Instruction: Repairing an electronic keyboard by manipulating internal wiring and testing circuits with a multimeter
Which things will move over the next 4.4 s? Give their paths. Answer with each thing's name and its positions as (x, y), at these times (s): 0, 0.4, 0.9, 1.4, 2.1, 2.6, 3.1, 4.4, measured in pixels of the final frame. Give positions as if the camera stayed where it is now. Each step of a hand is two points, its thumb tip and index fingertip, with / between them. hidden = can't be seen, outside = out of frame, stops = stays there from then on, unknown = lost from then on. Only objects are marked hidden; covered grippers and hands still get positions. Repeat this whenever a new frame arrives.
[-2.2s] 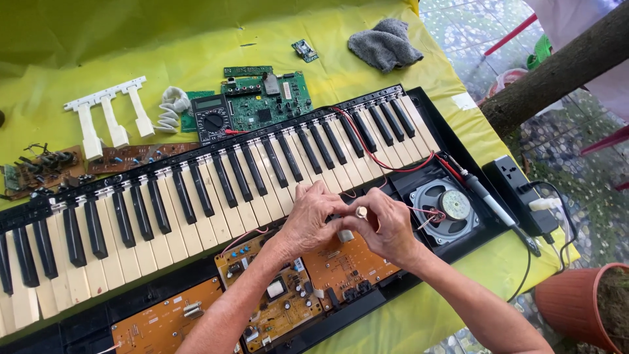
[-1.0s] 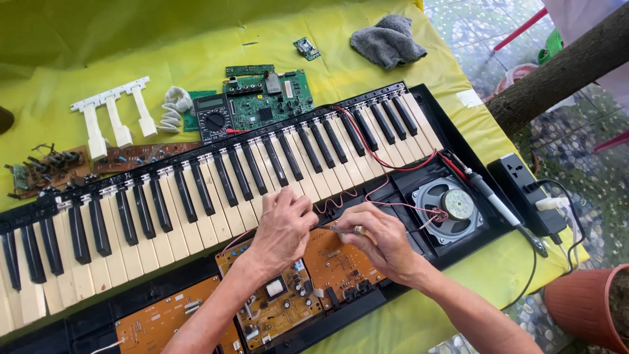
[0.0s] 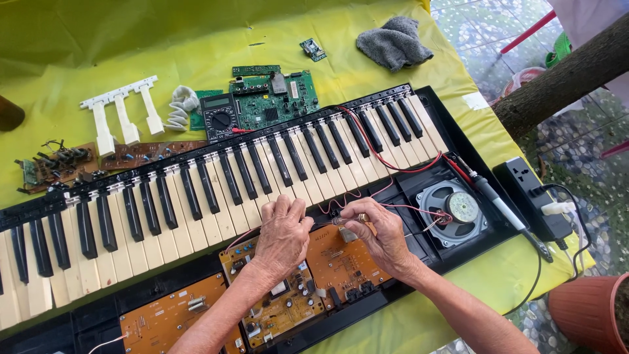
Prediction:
clear-handled tester screwdriver: (354, 219) (355, 219) (357, 217) (361, 214) (368, 214) (399, 225) (333, 263) (306, 245)
left hand: (303, 233)/(303, 230) (302, 228)/(304, 225) (305, 224)/(307, 224) (308, 220)/(308, 222) (317, 229)/(309, 223) (322, 219)/(316, 223) (310, 253)/(314, 253) (284, 259)/(291, 260)
right hand: (347, 220)/(343, 216) (348, 220)/(345, 216) (351, 218)/(347, 213) (355, 215)/(351, 211) (363, 213)/(357, 210) (386, 221)/(377, 217) (306, 263)/(307, 256) (297, 249)/(297, 249)

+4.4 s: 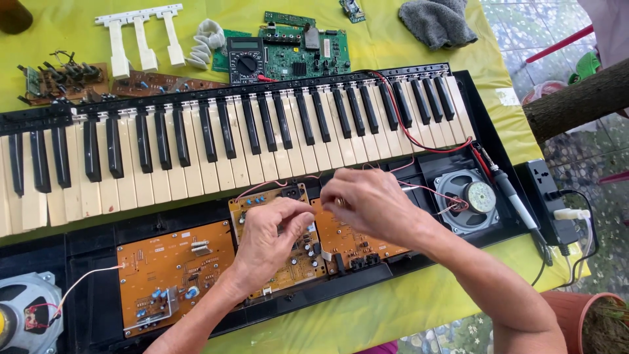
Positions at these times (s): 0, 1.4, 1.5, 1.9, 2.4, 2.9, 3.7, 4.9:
clear-handled tester screwdriver: (336, 202) hidden hidden hidden hidden hidden (353, 194) (365, 206)
left hand: (313, 211)/(319, 214) (292, 206)/(291, 205) (292, 207)/(291, 205) (292, 207)/(291, 206) (290, 206)/(290, 206) (291, 206)/(291, 207) (298, 209)/(298, 209) (313, 210)/(314, 204)
right hand: (327, 204)/(326, 205) (322, 200)/(321, 197) (321, 202)/(321, 197) (320, 205)/(321, 204) (321, 201)/(321, 200) (318, 208)/(324, 207) (344, 201)/(332, 186) (351, 209)/(350, 202)

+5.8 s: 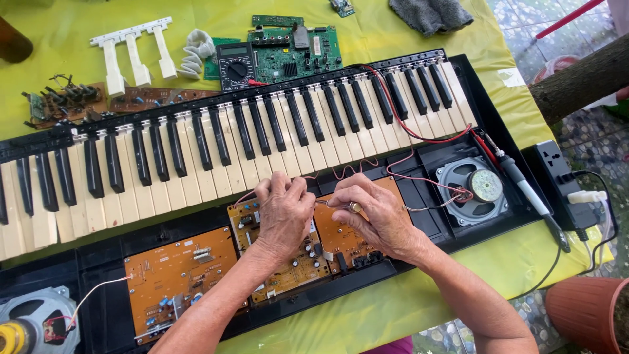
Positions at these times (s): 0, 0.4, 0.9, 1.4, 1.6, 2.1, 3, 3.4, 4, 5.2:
clear-handled tester screwdriver: (347, 206) (351, 193) (351, 192) (358, 195) (360, 197) (356, 203) (348, 193) (339, 194) hidden hidden
right hand: (333, 209)/(334, 203) (336, 195)/(335, 191) (335, 196)/(336, 191) (342, 196)/(343, 192) (343, 199)/(345, 196) (338, 207)/(340, 202) (333, 195)/(339, 177) (331, 197)/(329, 187) (319, 201)/(318, 189) (304, 200)/(310, 192)

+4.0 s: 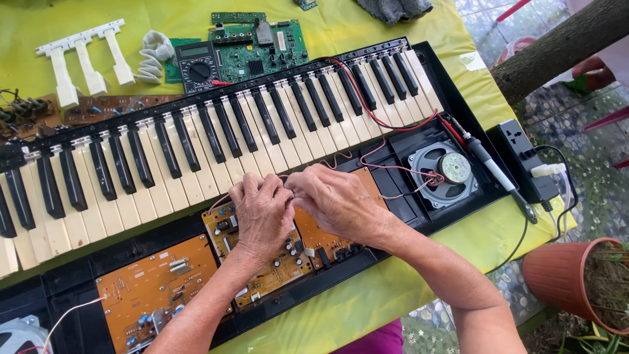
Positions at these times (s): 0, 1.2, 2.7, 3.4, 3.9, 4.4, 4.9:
clear-handled tester screwdriver: hidden hidden hidden hidden hidden (290, 195) (298, 215)
left hand: (286, 205)/(284, 204) (278, 204)/(281, 205) (273, 204)/(282, 200) (293, 194)/(284, 198) (294, 198)/(280, 201) (246, 209)/(230, 187) (172, 264)/(185, 243)
right hand: (292, 198)/(289, 186) (278, 198)/(283, 190) (290, 199)/(290, 197) (279, 194)/(268, 183) (275, 199)/(276, 190) (282, 200)/(284, 191) (292, 223)/(296, 217)

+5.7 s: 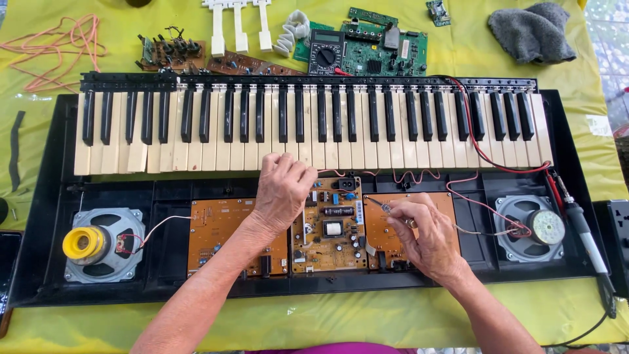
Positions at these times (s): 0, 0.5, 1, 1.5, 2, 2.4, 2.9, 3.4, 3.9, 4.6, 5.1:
clear-handled tester screwdriver: (395, 212) (395, 209) (425, 221) (614, 289) (628, 313) outside (590, 312) (566, 294) (554, 301) stops
red multimeter probe with lead: (555, 193) (555, 193) (555, 193) (555, 193) (555, 193) (555, 193) (555, 193) (555, 193) (555, 193) (569, 178) (577, 168)
left hand: (308, 178)/(311, 176) (305, 177)/(307, 179) (282, 166)/(288, 174) (280, 173)/(290, 180) (273, 182)/(294, 183) (273, 180)/(295, 179) (275, 183)/(300, 180) (307, 191)/(321, 195) (376, 332)/(386, 324) (340, 330)/(348, 326) (319, 310)/(326, 299)
right hand: (390, 218)/(395, 213) (390, 214)/(396, 210) (426, 232)/(435, 229) outside outside outside (570, 305)/(584, 306) (539, 297)/(555, 297) (549, 212)/(577, 203) (548, 179)/(555, 174) (569, 173)/(583, 173)

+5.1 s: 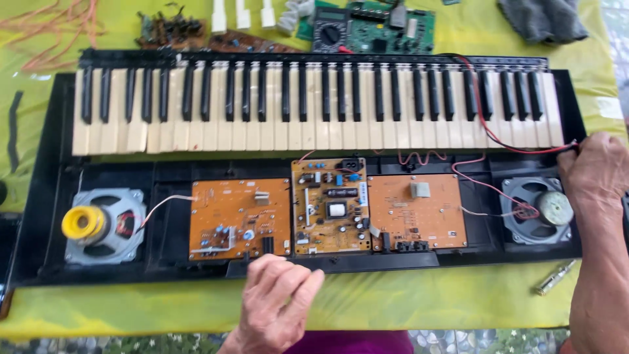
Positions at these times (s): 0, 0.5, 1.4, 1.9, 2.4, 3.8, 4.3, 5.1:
red multimeter probe with lead: (580, 148) (552, 115) (308, 111) (314, 140) (377, 142) (391, 153) (388, 157) (390, 149)
black multimeter probe with lead: hidden (547, 120) (308, 136) (292, 133) (282, 111) (286, 135) (289, 136) (292, 141)
left hand: (313, 282)/(320, 271) (360, 236)/(364, 207) (326, 118)/(320, 91) (306, 138)/(312, 121) (288, 121)/(295, 119) (293, 140)/(292, 137) (297, 140)/(298, 135) (299, 144)/(298, 143)
right hand: (571, 152)/(586, 152) (560, 111)/(569, 115) (317, 113)/(325, 104) (309, 120)/(317, 118) (374, 146)/(372, 130) (380, 154)/(380, 151) (373, 159)/(375, 155) (386, 147)/(384, 145)

